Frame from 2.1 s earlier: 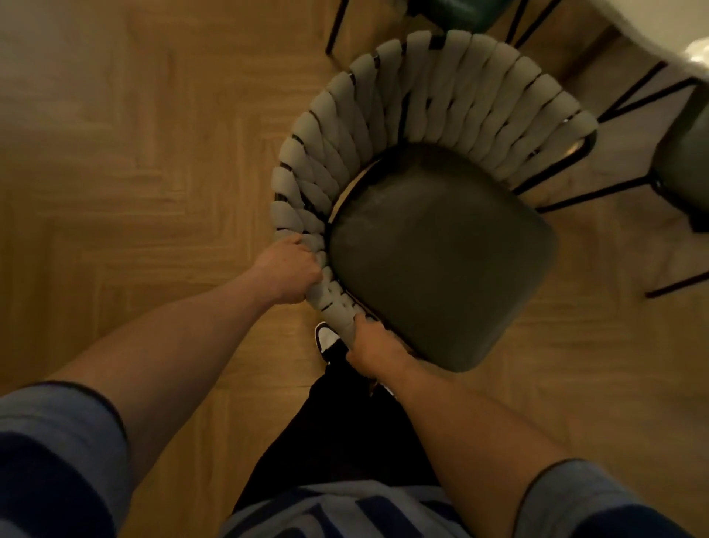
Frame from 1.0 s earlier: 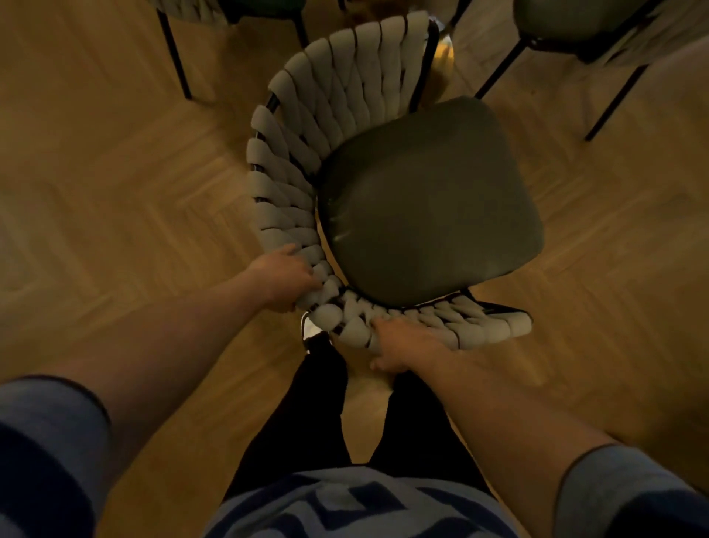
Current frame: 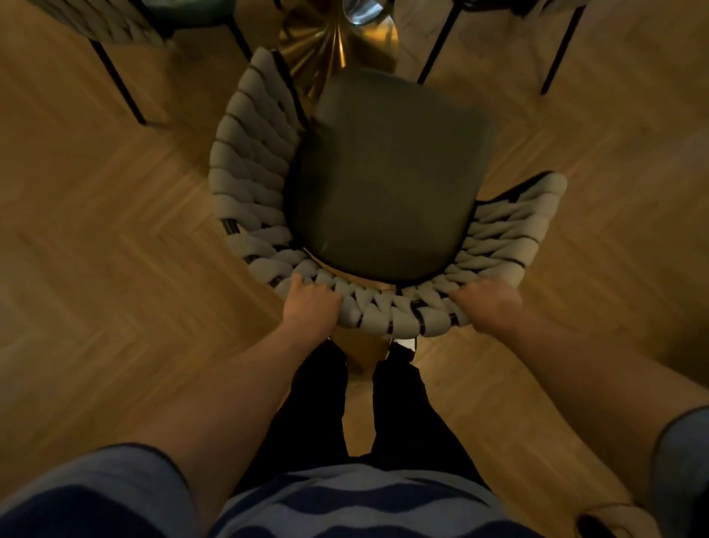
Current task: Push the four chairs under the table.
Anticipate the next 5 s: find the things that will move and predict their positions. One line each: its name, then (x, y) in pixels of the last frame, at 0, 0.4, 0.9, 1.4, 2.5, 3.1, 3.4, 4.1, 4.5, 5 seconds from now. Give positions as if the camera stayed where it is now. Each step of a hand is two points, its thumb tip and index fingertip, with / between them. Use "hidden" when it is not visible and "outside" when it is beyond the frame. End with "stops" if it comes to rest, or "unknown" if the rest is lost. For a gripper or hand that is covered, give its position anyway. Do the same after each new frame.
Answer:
olive-seat chair with woven gray back: (382, 205) (382, 203) (384, 202) (389, 207) (354, 151) (346, 123) (349, 110) stops
left hand: (328, 309)/(329, 312) (268, 286)/(283, 267) (272, 282)/(285, 280) (311, 318)/(316, 295) (280, 219)/(274, 224) (272, 183)/(268, 189) (268, 209)/(269, 213) (155, 309)/(159, 316) (51, 298)/(57, 305) (16, 138)/(20, 150)
right hand: (472, 317)/(455, 299) (386, 341)/(383, 313) (418, 333)/(391, 308) (464, 325)/(434, 295) (433, 220)/(435, 217) (426, 181)/(436, 191) (426, 211)/(420, 218) (256, 250)/(258, 254) (152, 222)/(155, 227) (111, 122)/(107, 125)

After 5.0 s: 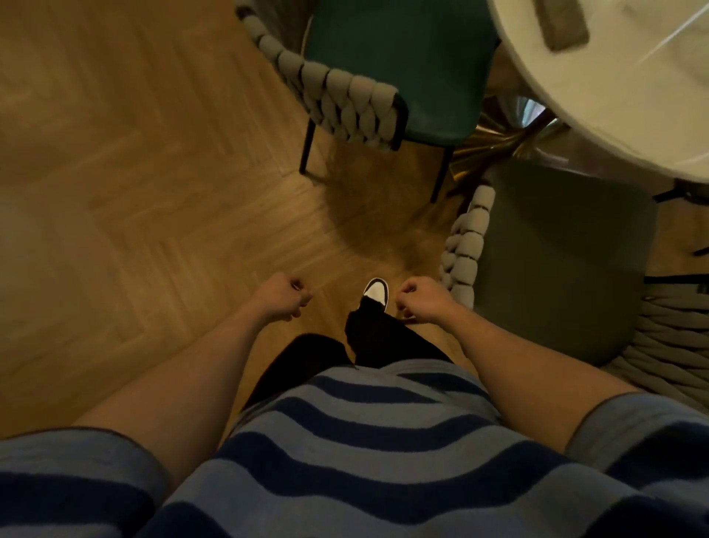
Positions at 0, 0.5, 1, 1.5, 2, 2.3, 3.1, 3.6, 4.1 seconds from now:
olive-seat chair with woven gray back: (576, 283) (576, 283) (576, 283) (564, 290) (565, 296) (566, 294) (563, 294) (563, 296) (579, 320)
green-seat chair with woven gray back: (377, 61) (377, 61) (377, 61) (370, 32) (379, 27) (380, 26) (381, 30) (382, 30) (392, 9)
left hand: (310, 290)/(306, 296) (340, 190)/(335, 194) (390, 113)/(389, 116) (400, 112)/(396, 102) (419, 105)/(407, 94) (420, 105)/(409, 92) (424, 109)/(413, 96) (423, 111)/(413, 97) (366, 113)/(365, 116)
right hand: (396, 296)/(395, 301) (386, 227)/(379, 228) (422, 188)/(420, 188) (467, 206)/(485, 215) (472, 226)/(486, 236) (469, 223)/(483, 233) (466, 217)/(482, 232) (468, 217)/(481, 231) (456, 247)/(474, 245)

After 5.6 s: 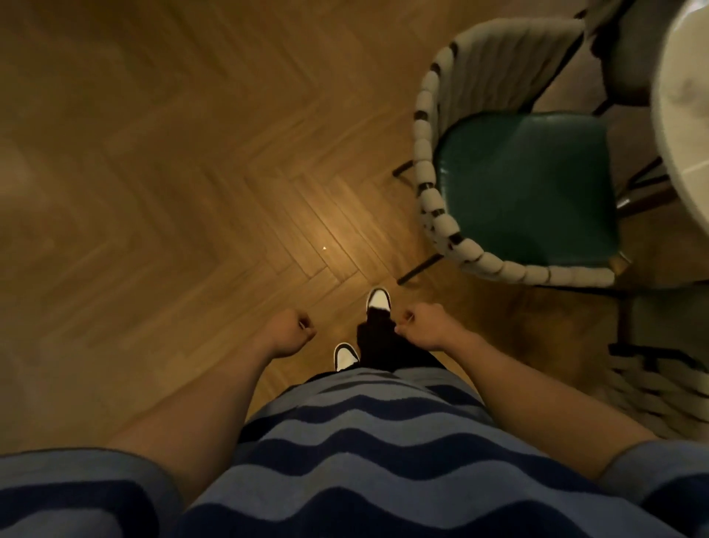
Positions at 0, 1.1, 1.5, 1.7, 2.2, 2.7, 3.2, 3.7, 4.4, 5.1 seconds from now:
green-seat chair with woven gray back: (510, 177) (510, 177) (510, 177) (510, 177) (510, 177) (510, 177) (506, 186) (505, 191) (501, 204) (499, 213)
olive-seat chair with woven gray back: (629, 50) (629, 50) (629, 50) (629, 50) (629, 50) (629, 50) (694, 13) (694, 4) outside outside
left hand: (312, 329)/(310, 334) (291, 14)/(288, 22) outside outside outside outside outside outside outside outside
right hand: (396, 327)/(403, 330) (371, 30)/(375, 37) outside outside outside outside (579, 25)/(565, 44) (586, 23)/(569, 36) (583, 23)/(569, 41) outside

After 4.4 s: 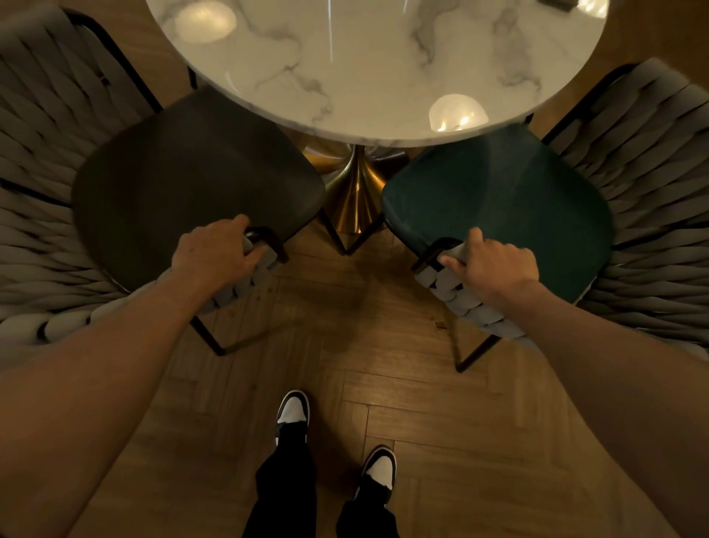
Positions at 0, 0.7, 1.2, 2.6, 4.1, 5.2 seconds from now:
olive-seat chair with woven gray back: (155, 202) (144, 187) (144, 187) (144, 187) (144, 187) (130, 149)
olive-seat chair with woven gray back: hidden hidden hidden (289, 20) (289, 20) outside
left hand: (265, 246)/(247, 229) (248, 474)/(245, 465) outside outside outside outside
right hand: (444, 252)/(474, 250) (397, 495)/(403, 482) outside/(221, 521) outside outside (74, 12)/(76, 34)

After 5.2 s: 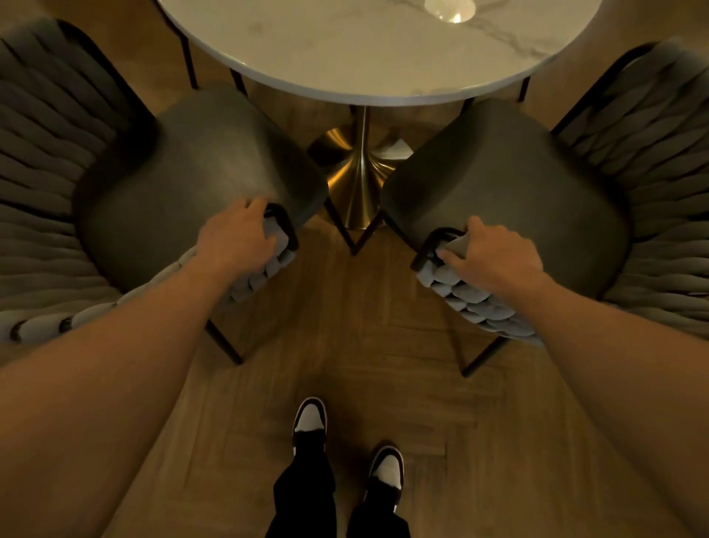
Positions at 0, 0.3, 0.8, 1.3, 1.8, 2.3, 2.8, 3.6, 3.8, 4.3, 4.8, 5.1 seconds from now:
olive-seat chair with woven gray back: (548, 211) (547, 211) (549, 209) (548, 210) (540, 206) (540, 203) (553, 203) (525, 207) stops
olive-seat chair with woven gray back: (155, 194) (154, 195) (158, 195) (153, 193) (152, 194) (153, 193) (149, 189) (134, 180) stops
left hand: (273, 230)/(266, 201) (272, 217)/(253, 215) (265, 224)/(250, 222) (256, 221)/(241, 217) (256, 222)/(242, 217) (260, 220)/(246, 214) (256, 238)/(249, 201) (284, 481)/(286, 474) outside outside outside outside
right hand: (441, 247)/(470, 240) (441, 241)/(473, 240) (443, 237)/(473, 237) (440, 235)/(470, 235) (436, 228)/(466, 229) (435, 226)/(465, 227) (443, 241)/(472, 225) (422, 490)/(427, 484) (366, 525)/(375, 504) outside outside outside

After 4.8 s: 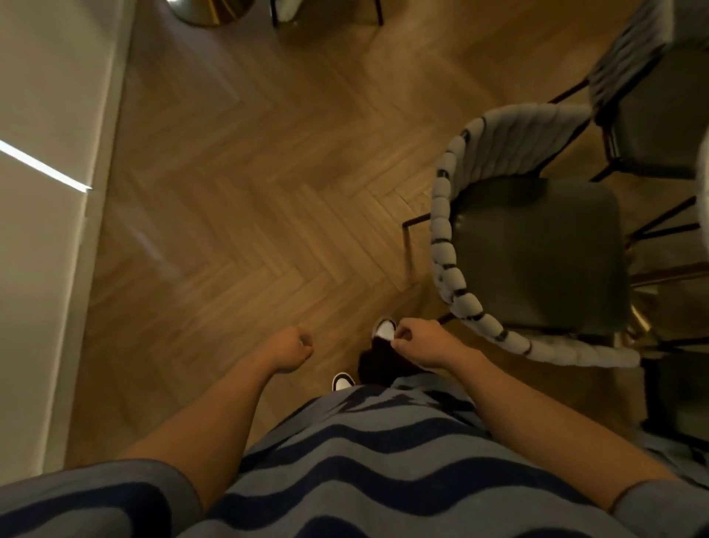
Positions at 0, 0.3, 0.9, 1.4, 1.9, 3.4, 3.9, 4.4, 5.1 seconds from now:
olive-seat chair with woven gray back: (656, 100) (656, 100) (656, 100) (656, 100) (656, 100) outside outside outside outside
olive-seat chair with woven gray back: (521, 244) (521, 244) (521, 244) (521, 244) (521, 244) (552, 198) (569, 179) (584, 163) (592, 135)
left hand: (308, 347)/(307, 352) (304, 256)/(303, 260) (355, 81)/(350, 88) (444, 2)/(438, 10) (552, 12)/(546, 18) (656, 54)/(664, 43) (659, 54)/(664, 47) (657, 54)/(664, 47) (657, 37)/(678, 42)
right hand: (392, 340)/(396, 342) (380, 247)/(382, 250) (423, 108)/(426, 117) (476, 58)/(475, 64) (550, 57)/(547, 64) (594, 109)/(575, 125) (598, 108)/(581, 119) (598, 108)/(580, 121) (582, 103)/(580, 126)

